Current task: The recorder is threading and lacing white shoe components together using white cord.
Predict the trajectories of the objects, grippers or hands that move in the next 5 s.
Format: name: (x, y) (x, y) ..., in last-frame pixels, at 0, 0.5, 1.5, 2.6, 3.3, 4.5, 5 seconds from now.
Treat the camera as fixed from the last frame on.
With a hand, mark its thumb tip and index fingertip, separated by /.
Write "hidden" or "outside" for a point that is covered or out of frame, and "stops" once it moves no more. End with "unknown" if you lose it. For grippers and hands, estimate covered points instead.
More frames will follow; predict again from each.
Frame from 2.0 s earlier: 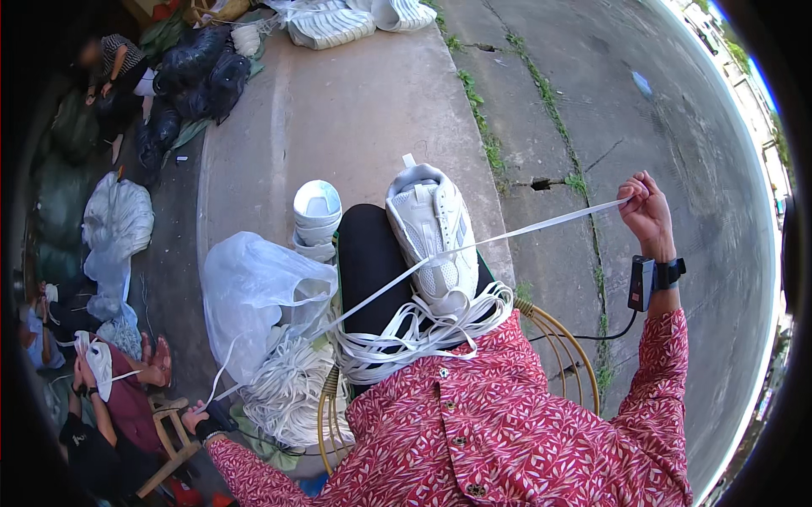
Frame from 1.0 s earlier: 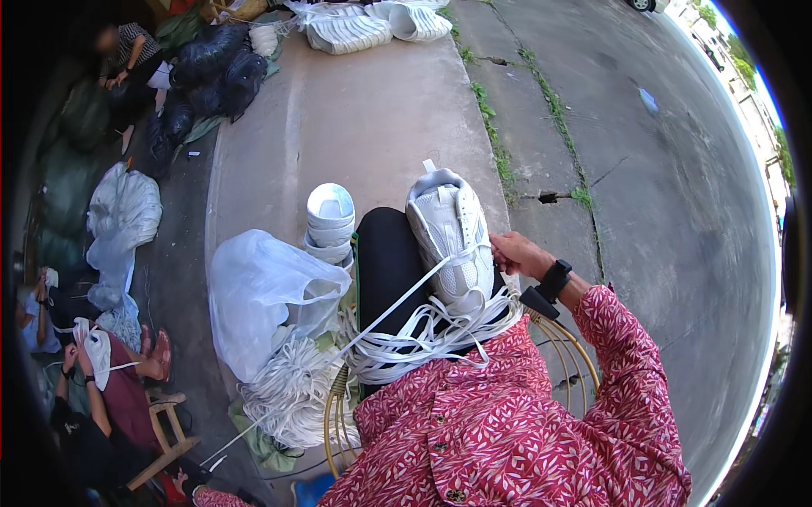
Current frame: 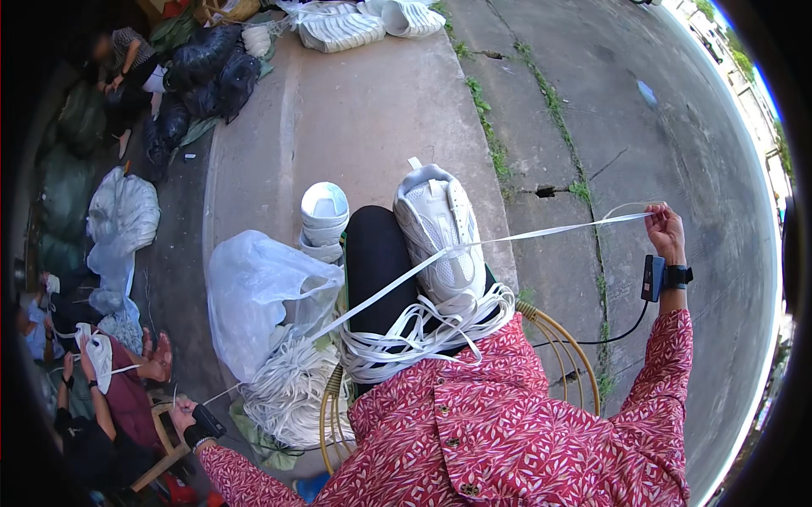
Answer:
left hand: (171, 390)/(175, 396) (181, 352)/(185, 353) (192, 361)/(196, 364) (189, 361)/(193, 358) (186, 353)/(190, 351) (422, 265)/(413, 272) (424, 262)/(418, 263)
right hand: (659, 202)/(658, 205) (702, 231)/(701, 231) (724, 259)/(723, 257) (720, 301)/(722, 293) (716, 334)/(717, 331) (485, 236)/(481, 245) (475, 239)/(467, 243)

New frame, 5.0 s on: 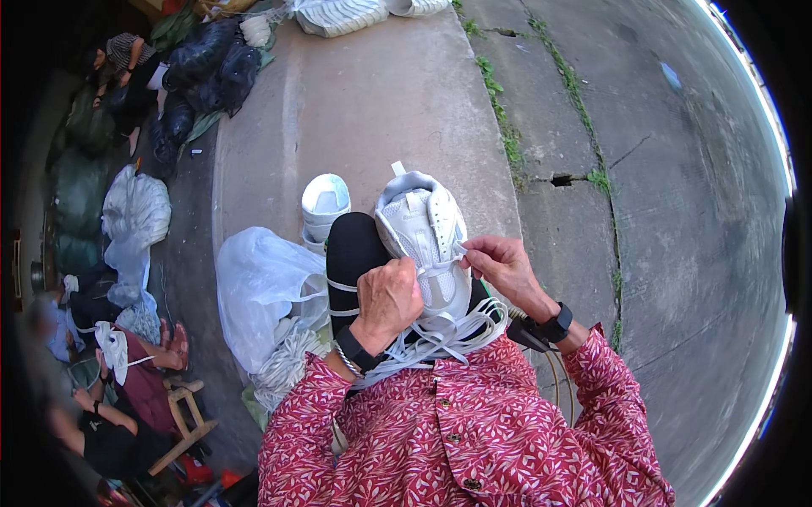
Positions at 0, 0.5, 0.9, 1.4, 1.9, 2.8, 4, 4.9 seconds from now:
flat white shoelace: (438, 266) (437, 273) (438, 267) (436, 264) (436, 263) (429, 269) (413, 287) (412, 285)
left hand: (413, 275)/(406, 276) (415, 280)/(406, 282) (412, 277)/(403, 281) (413, 271)/(405, 274) (414, 271)/(406, 274) (414, 274)/(405, 279) (412, 268)/(419, 281) (415, 269)/(404, 256)
right hand: (469, 252)/(461, 254) (469, 260)/(466, 261) (468, 250)/(464, 249) (463, 256)/(459, 258) (455, 264)/(462, 272) (447, 252)/(454, 248) (412, 268)/(414, 255) (415, 268)/(409, 252)

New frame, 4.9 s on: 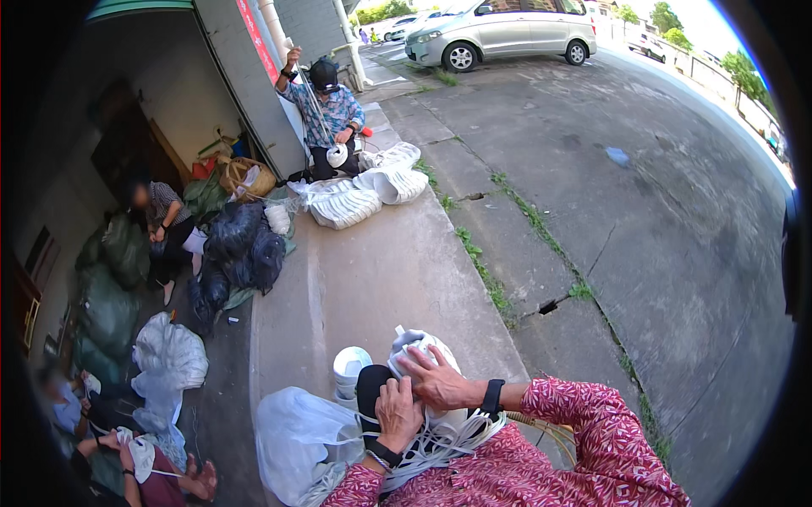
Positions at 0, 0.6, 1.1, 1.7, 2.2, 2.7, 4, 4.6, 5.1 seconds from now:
flat white shoelace: (419, 408) (408, 398) (413, 396) (418, 401) (419, 399) (418, 398) (420, 399) (411, 385) (431, 401)
left hand: (420, 396)/(409, 388) (421, 405)/(409, 399) (426, 402)/(413, 397) (430, 399)/(415, 395) (432, 399)/(419, 393) (430, 400)/(416, 396) (424, 402)/(416, 399) (414, 388)/(407, 374) (497, 456)/(485, 459)
right hand: (420, 397)/(414, 386) (420, 397)/(417, 390) (424, 396)/(419, 386) (425, 392)/(423, 384) (428, 390)/(424, 382) (426, 389)/(425, 381) (422, 389)/(421, 383) (409, 369)/(412, 365) (432, 363)/(427, 361)

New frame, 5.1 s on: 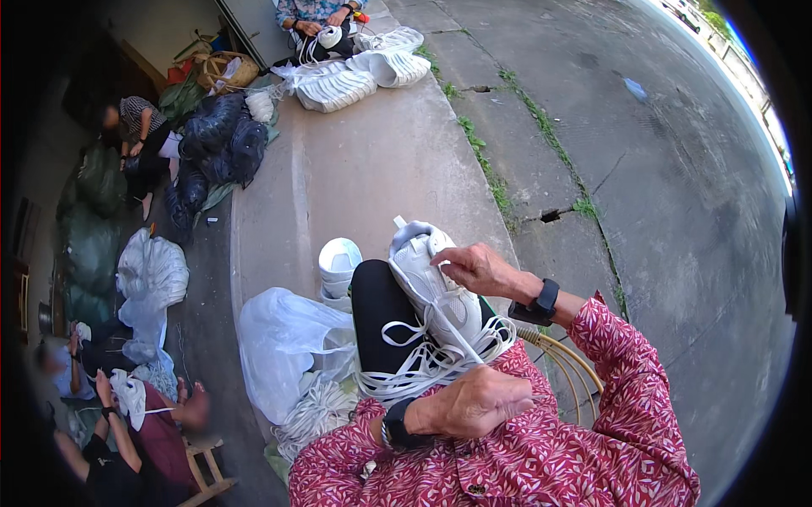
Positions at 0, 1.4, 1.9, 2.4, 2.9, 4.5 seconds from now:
flat white shoelace: (450, 319) (441, 299) (440, 301) (447, 306) (447, 302) (436, 293)
left hand: (526, 394)/(509, 395) (431, 304)/(444, 291) (438, 293)/(447, 297) (440, 296)/(444, 306) (441, 297)/(449, 305) (441, 290)/(446, 293)
right hand: (445, 269)/(437, 265) (460, 295)/(452, 286) (460, 300)/(442, 289) (462, 305)/(460, 301) (455, 302)/(455, 302) (455, 298)/(443, 286)

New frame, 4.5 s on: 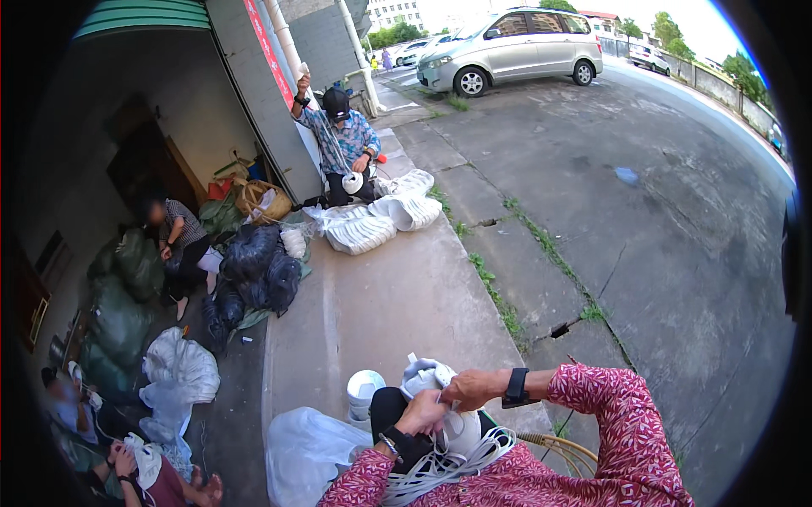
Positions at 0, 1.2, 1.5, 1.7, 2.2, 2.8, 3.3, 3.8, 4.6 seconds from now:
flat white shoelace: (443, 406) (441, 404) (427, 405) (400, 406) (413, 402) (400, 397) (408, 397) (414, 394) (406, 374)
left hand: (447, 403)/(452, 405) (450, 407)/(451, 409) (425, 389)/(422, 387) (345, 385)/(344, 387) (397, 386)/(398, 390) (381, 378)/(413, 378) (399, 388)/(402, 383) (392, 391)/(395, 391) (486, 454)/(484, 440)
right hand: (460, 409)/(449, 400) (453, 406)/(454, 401) (454, 407)/(456, 403) (454, 410)/(457, 406) (420, 392)/(421, 399) (409, 400)/(406, 397) (413, 391)/(414, 388) (422, 380)/(426, 391) (277, 99)/(277, 120)

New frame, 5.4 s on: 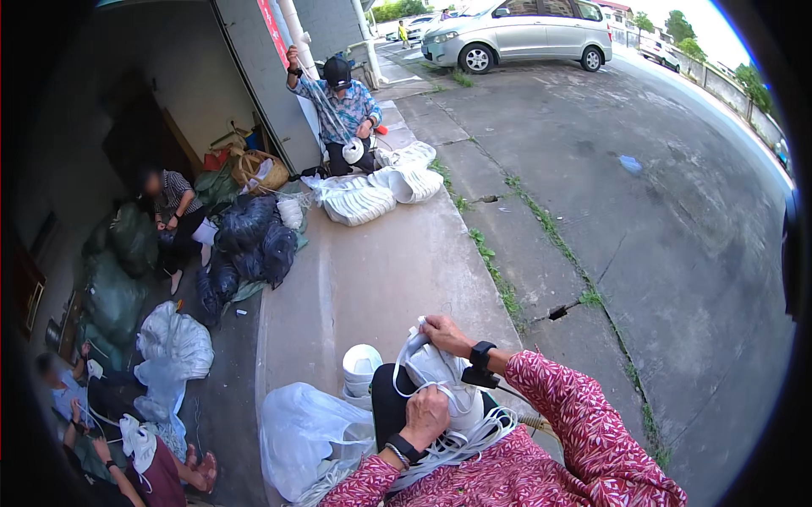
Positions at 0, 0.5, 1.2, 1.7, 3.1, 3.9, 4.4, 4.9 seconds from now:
flat white shoelace: (412, 374) (413, 372) (415, 374) (423, 384) (425, 382) (415, 359) (410, 360) (404, 345)
left hand: (442, 400)/(440, 393) (425, 387)/(418, 388) (432, 398)/(429, 393) (420, 404)/(412, 401) (428, 403)/(416, 398) (392, 396)/(379, 376) (421, 386)/(392, 314) (410, 389)/(429, 401)
right hand: (423, 325)/(422, 332) (425, 315)/(423, 321) (429, 319)/(425, 326) (428, 320)/(425, 326) (431, 319)/(428, 327) (441, 261)/(435, 273) (516, 88)/(448, 130) (398, 249)/(394, 248)

